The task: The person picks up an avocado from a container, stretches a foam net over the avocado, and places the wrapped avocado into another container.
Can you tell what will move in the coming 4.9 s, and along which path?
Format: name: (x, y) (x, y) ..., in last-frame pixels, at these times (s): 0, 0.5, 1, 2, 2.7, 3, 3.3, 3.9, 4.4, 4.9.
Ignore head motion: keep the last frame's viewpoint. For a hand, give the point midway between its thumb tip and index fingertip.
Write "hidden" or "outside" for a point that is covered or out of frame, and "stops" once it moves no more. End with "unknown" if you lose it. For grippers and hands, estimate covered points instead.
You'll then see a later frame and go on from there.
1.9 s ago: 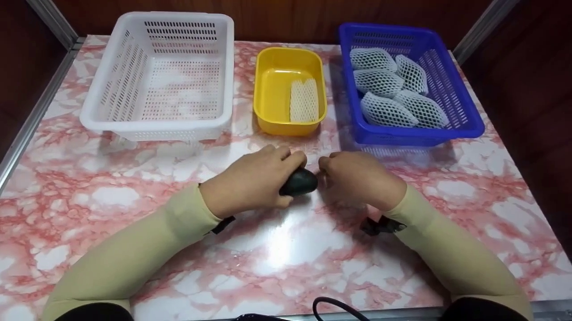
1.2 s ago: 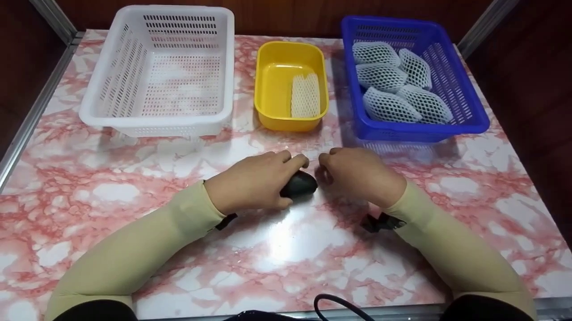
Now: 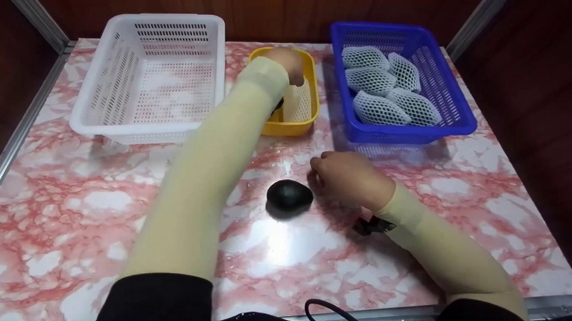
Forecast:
white foam net sleeve: hidden hidden (297, 91) hidden (241, 202) hidden hidden hidden hidden (255, 198)

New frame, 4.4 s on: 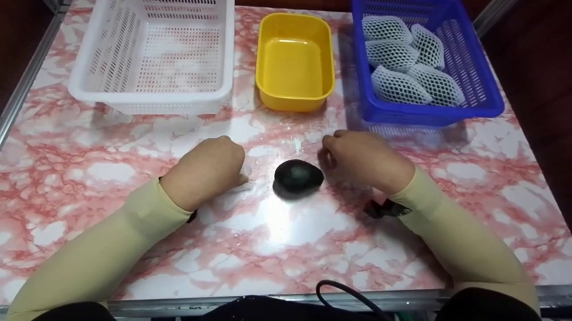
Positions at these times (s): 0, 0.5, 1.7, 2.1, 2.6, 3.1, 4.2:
dark green avocado: (298, 176) (298, 176) (297, 162) (299, 165) (297, 163) (296, 162) (295, 167)
white foam net sleeve: hidden (263, 176) (277, 180) (278, 170) (277, 166) (285, 164) (292, 168)
left hand: (238, 174) (266, 172) (284, 171) (293, 161) (282, 170) (293, 164) (295, 167)
right hand: (335, 158) (336, 159) (299, 163) (299, 165) (301, 164) (305, 168) (318, 174)

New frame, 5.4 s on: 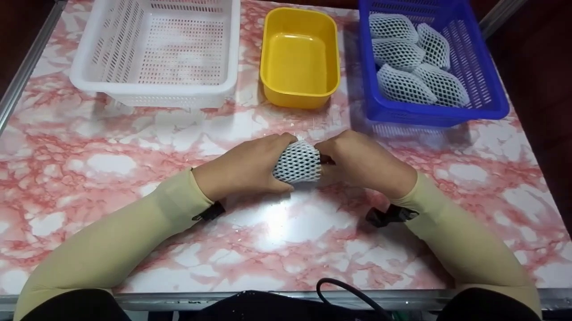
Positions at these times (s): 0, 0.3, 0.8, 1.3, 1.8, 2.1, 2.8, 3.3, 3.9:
dark green avocado: (296, 162) (294, 164) (295, 165) (294, 166) (281, 169) (286, 174) (349, 102) (343, 103) (306, 163)
white foam net sleeve: (297, 162) (294, 164) (296, 165) (299, 164) (279, 170) (282, 174) (349, 106) (342, 106) (298, 168)
left hand: (299, 163) (293, 161) (295, 164) (297, 165) (272, 174) (258, 170) (262, 167) stops
right hand: (323, 170) (325, 171) (325, 175) (322, 145) (280, 165) (281, 171) (357, 82) (354, 80) (293, 164)

